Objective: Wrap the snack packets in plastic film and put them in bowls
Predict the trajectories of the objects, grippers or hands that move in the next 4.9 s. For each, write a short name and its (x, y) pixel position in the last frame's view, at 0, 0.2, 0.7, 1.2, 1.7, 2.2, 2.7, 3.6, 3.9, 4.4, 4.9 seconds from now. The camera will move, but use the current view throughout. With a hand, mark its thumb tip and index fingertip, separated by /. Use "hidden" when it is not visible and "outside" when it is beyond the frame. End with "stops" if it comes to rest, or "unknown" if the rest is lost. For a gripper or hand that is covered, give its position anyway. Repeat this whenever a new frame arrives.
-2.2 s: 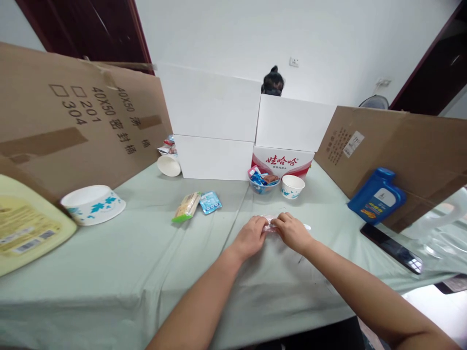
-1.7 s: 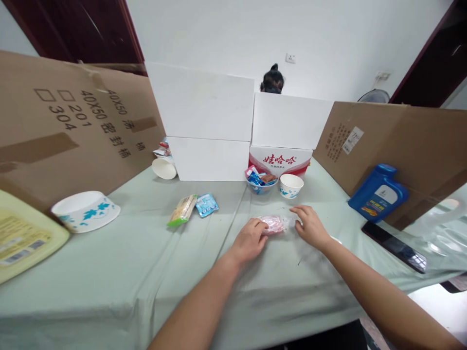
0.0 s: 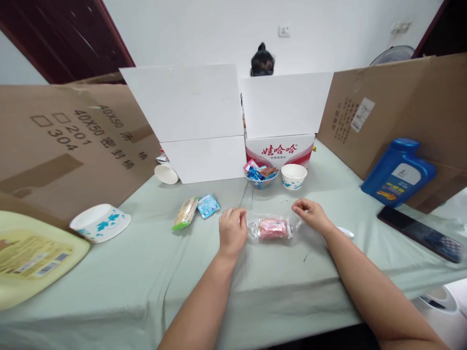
pink snack packet: (273, 228) (274, 228) (273, 227) (271, 228) (269, 231) (273, 233) (280, 225) (256, 167) (260, 168) stops
clear plastic film: (271, 225) (272, 221) (277, 219) (271, 230) (269, 243) (282, 246) (283, 251) (284, 241) (267, 242) (264, 243) (275, 234)
left hand: (241, 215)/(247, 213) (236, 213)/(240, 206) (263, 233)/(263, 216) (258, 258)/(263, 264) (266, 247)/(265, 220) (267, 253)/(262, 220) (263, 267)/(261, 220) (266, 269)/(263, 224) (264, 260)/(258, 221) (249, 227)/(240, 211) (254, 278)/(254, 257)
right hand: (294, 208)/(295, 210) (301, 200)/(301, 199) (306, 197)/(305, 198) (293, 210)/(291, 205) (279, 260)/(265, 241) (331, 280)/(324, 279) (280, 230)/(275, 219) (258, 173)/(260, 162) (268, 246)/(265, 222) (275, 243)/(283, 214) (314, 284)/(305, 267)

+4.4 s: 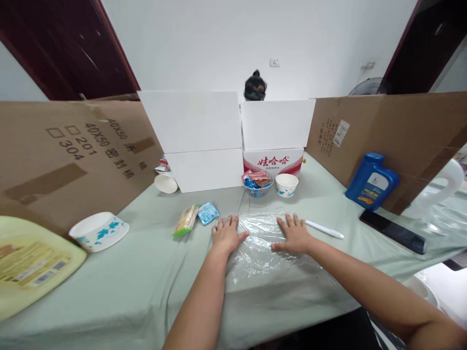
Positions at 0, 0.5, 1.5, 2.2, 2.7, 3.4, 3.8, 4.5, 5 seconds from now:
clear plastic film: (261, 247) (272, 236) (271, 247) (271, 245) (266, 247) (267, 242) (265, 242) (266, 245) (287, 252)
left hand: (247, 232)/(238, 217) (253, 278)/(253, 258) (243, 254)/(245, 252) (243, 256)/(247, 255) (237, 242)/(239, 241) (238, 239)/(242, 230) (236, 223)/(234, 217) (271, 267)/(272, 235) (269, 280)/(271, 245)
right hand: (272, 246)/(278, 219) (308, 279)/(300, 265) (283, 213)/(285, 217) (292, 206)/(290, 205) (300, 259)/(298, 251) (296, 225)/(294, 228) (294, 226)/(293, 228) (274, 253)/(270, 231) (308, 286)/(301, 249)

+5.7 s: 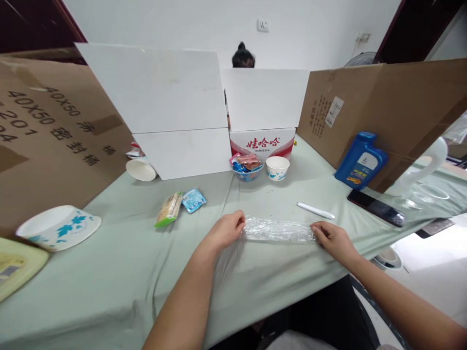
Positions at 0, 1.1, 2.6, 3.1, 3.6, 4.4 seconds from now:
clear plastic film: (278, 230) (288, 242) (269, 225) (271, 229) (269, 219) (263, 220)
left hand: (243, 224)/(245, 226) (272, 258)/(287, 249) (256, 228)/(270, 223) (257, 227)/(269, 225) (256, 231)/(265, 221) (257, 226)/(264, 219)
right hand: (314, 227)/(310, 229) (310, 246)/(301, 247) (277, 211)/(270, 209) (279, 252)/(272, 250) (274, 209)/(273, 212) (270, 224)/(264, 225)

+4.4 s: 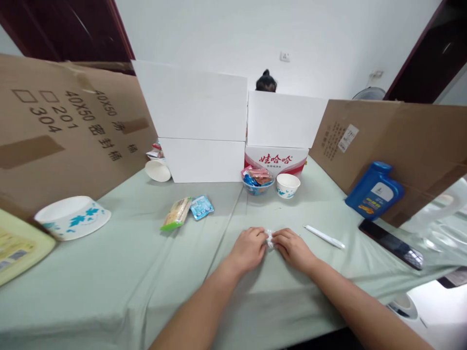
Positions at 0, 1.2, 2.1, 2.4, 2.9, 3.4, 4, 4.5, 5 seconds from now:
blue snack packet: (202, 207) (197, 210) (270, 238) (272, 237) (273, 236) (270, 240) (264, 238) (267, 238) (261, 238)
clear plastic film: (202, 207) (197, 210) (271, 238) (273, 236) (275, 236) (272, 240) (269, 231) (272, 235) (264, 250)
white pen: (325, 236) (325, 236) (325, 236) (324, 236) (310, 243) (319, 237) stops
green-edged cracker packet: (177, 214) (176, 215) (181, 223) stops
left hand: (263, 244)/(270, 238) (236, 222)/(240, 218) (259, 239)/(262, 224) (261, 237)/(263, 226) (260, 236)/(265, 229) (267, 247)/(267, 244) (228, 221)/(230, 215) (259, 240)/(263, 243) (244, 254)/(246, 249)
right hand: (276, 244)/(270, 244) (191, 223)/(195, 203) (287, 222)/(285, 221) (314, 231)/(309, 229) (284, 241)/(276, 238) (272, 248)/(268, 234) (300, 226)/(300, 221) (288, 236)/(279, 234) (278, 253)/(275, 257)

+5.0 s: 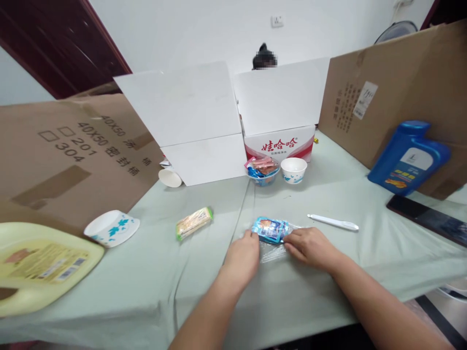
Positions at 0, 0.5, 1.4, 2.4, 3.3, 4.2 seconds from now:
blue snack packet: (270, 230) (270, 230) (269, 229) (259, 168) (264, 167) (264, 167)
clear plastic film: (271, 243) (270, 234) (272, 230) (278, 232) (274, 253) (266, 253)
left hand: (254, 248)/(257, 241) (261, 245)/(252, 220) (266, 265)/(264, 218) (264, 267)/(264, 226) (263, 243)/(259, 223) (277, 260)/(279, 242)
right hand: (288, 243)/(287, 247) (287, 234)/(289, 213) (277, 239)/(265, 223) (266, 162)/(262, 155) (285, 283)/(287, 242) (281, 222)/(286, 212)

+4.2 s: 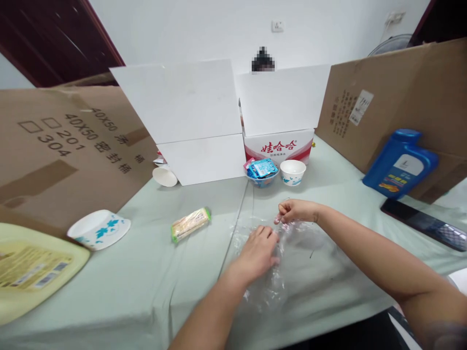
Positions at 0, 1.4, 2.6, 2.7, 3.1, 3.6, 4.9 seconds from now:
clear plastic film: (267, 255) (271, 255) (270, 251) (271, 249) (264, 244) (276, 252) (280, 241)
left hand: (277, 262)/(279, 243) (276, 268)/(303, 258) (279, 277)/(304, 263) (278, 276)/(303, 263) (281, 272)/(302, 263) (267, 253)/(272, 242) (259, 244)/(255, 244)
right hand: (283, 223)/(287, 213) (285, 206)/(291, 199) (285, 192)/(284, 192) (287, 190)/(284, 190) (276, 236)/(273, 219) (313, 290)/(296, 271) (315, 233)/(311, 235)

